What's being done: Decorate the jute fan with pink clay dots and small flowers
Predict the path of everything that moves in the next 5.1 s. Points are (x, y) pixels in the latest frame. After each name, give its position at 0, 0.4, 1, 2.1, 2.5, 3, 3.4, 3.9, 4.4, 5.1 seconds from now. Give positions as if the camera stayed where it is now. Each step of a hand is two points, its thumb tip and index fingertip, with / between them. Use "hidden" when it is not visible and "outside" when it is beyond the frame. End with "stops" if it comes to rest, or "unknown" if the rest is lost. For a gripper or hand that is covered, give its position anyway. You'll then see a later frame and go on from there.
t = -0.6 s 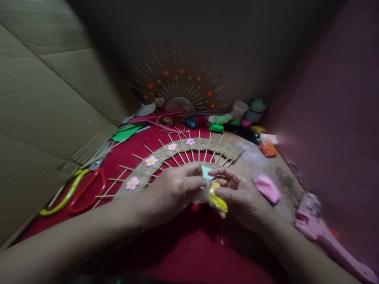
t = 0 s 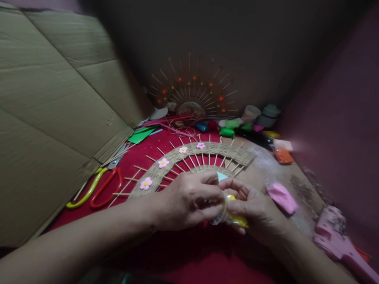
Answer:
yellow clay in clear plastic bag: (232, 211) (232, 203) (234, 198) (234, 204) (233, 205) (232, 205) (232, 203) hidden hidden (245, 223)
small yellow clay piece: hidden hidden (217, 171) (194, 145) (186, 139) (183, 143) (187, 137) (202, 159) (217, 184) (196, 149)
left hand: (224, 207)/(223, 212) (217, 197)/(217, 205) (216, 171)/(218, 177) (195, 146)/(198, 142) (192, 133)/(189, 139) (191, 135)/(189, 142) (188, 136)/(194, 135) (203, 160)/(202, 158) (217, 187)/(220, 186) (196, 147)/(196, 152)
right hand: (226, 206)/(219, 190) (228, 205)/(222, 184) (231, 195)/(225, 180) (228, 200)/(220, 187) (229, 201)/(220, 188) (229, 200)/(220, 189) (228, 199)/(220, 188) (238, 193)/(229, 194) (218, 184)/(221, 191) (229, 178)/(229, 183)

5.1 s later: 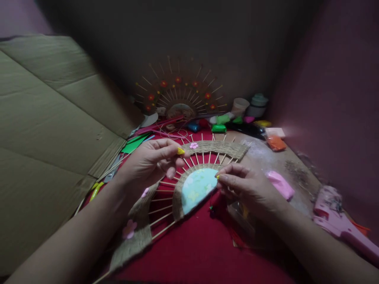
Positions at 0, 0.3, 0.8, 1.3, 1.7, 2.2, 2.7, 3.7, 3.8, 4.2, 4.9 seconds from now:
small yellow clay piece: (181, 151) hidden hidden hidden (179, 139) hidden hidden hidden hidden (195, 145) (195, 145)
small yellow clay piece: (218, 177) (218, 181) (221, 171) (225, 169) (224, 171) (222, 173) (222, 174) (222, 175) (222, 174) (222, 175) (225, 168)
left hand: (181, 149)/(181, 154) (169, 139)/(168, 133) (172, 141)/(174, 141) (177, 144)/(178, 149) (183, 141)/(185, 141) (195, 135)/(195, 135) (197, 146)/(197, 145) (194, 149)/(196, 147) (192, 149)/(197, 149) (187, 145)/(194, 143) (210, 156)/(216, 151)
right hand: (218, 174)/(221, 179) (219, 178)/(217, 174) (221, 170)/(218, 172) (226, 165)/(223, 172) (224, 166)/(223, 174) (220, 174)/(217, 172) (218, 176)/(218, 175) (219, 177)/(218, 175) (219, 177)/(217, 176) (219, 176)/(217, 175) (226, 165)/(219, 159)

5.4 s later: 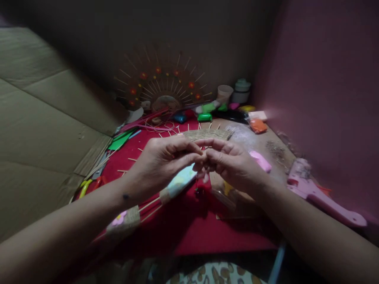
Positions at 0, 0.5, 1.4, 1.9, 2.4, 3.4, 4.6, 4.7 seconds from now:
yellow clay in clear plastic bag: (226, 192) (223, 191) (226, 195) (232, 197) (230, 188) (232, 192) stops
pink clay in clear plastic bag: (261, 162) (261, 162) (261, 162) (261, 162) (261, 162) (253, 163) (215, 151) (212, 153)
left hand: (203, 159)/(206, 162) (209, 206)/(211, 207) (213, 192)/(220, 197) (214, 190)/(220, 197) (194, 205)/(204, 194) (171, 187)/(180, 181) (203, 154)/(204, 158) (203, 156)/(203, 156)
right hand: (205, 153)/(194, 144) (230, 193)/(215, 187) (221, 199)/(215, 187) (226, 205)/(217, 185) (225, 190)/(217, 178) (244, 165)/(236, 153) (212, 157)/(201, 147) (211, 159)/(200, 148)

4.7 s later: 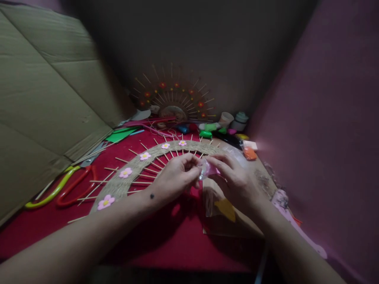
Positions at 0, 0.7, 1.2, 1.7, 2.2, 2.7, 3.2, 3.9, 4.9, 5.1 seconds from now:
pink clay in clear plastic bag: (210, 168) (215, 177) (217, 180) (219, 183) (220, 187) (220, 188) (227, 180) (231, 173) (239, 168) (238, 169)
left hand: (205, 167)/(204, 168) (199, 173)/(207, 175) (210, 180)/(210, 181) (211, 183)/(213, 183) (212, 185)/(209, 189) (207, 187)/(206, 189) (201, 168)/(200, 170) (200, 161)/(202, 164) (200, 160)/(197, 165) (199, 158)/(203, 164)
right hand: (212, 172)/(205, 160) (211, 178)/(210, 174) (211, 180)/(211, 176) (212, 182)/(211, 175) (216, 185)/(213, 174) (211, 190)/(207, 175) (220, 181)/(218, 167) (230, 170)/(223, 161) (241, 163)/(232, 156) (239, 163)/(230, 155)

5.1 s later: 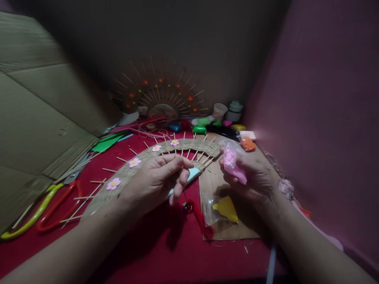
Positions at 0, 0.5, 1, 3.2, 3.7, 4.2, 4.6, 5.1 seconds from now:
pink clay in clear plastic bag: (233, 165) (232, 165) (231, 165) (230, 167) (230, 166) (222, 175) (215, 184) (215, 183)
left hand: (187, 159)/(192, 166) (195, 182)/(191, 175) (187, 164)/(193, 161) (175, 173)/(174, 179) (169, 176)/(169, 180) (182, 171)/(185, 171) (197, 184)/(200, 183) (199, 184)/(204, 176)
right hand: (233, 158)/(223, 151) (234, 159)/(223, 153) (232, 158)/(224, 154) (230, 160)/(221, 155) (228, 160)/(222, 156) (220, 170)/(212, 161) (210, 181)/(204, 169) (209, 179)/(204, 169)

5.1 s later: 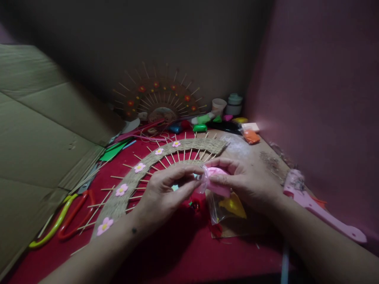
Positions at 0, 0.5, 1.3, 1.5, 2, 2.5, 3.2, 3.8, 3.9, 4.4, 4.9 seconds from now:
pink clay in clear plastic bag: (216, 181) (216, 182) (216, 186) (216, 189) (216, 188) (216, 189) (217, 186) (219, 182) (219, 182) (218, 190) (218, 195)
left hand: (200, 183)/(205, 174) (201, 184)/(206, 181) (202, 189)/(208, 183) (202, 192)/(206, 190) (200, 189)/(209, 187) (202, 192)/(205, 196) (200, 188)/(205, 188) (195, 175)/(196, 179) (198, 178)/(199, 181) (199, 186)/(205, 184) (202, 190)/(207, 190)
right hand: (210, 177)/(204, 168) (208, 180)/(204, 173) (206, 187)/(204, 180) (206, 191)/(204, 183) (205, 183)/(204, 179) (204, 195)/(201, 180) (208, 192)/(207, 175) (210, 186)/(210, 171) (210, 186)/(209, 171) (208, 194)/(206, 185) (204, 202)/(207, 194)

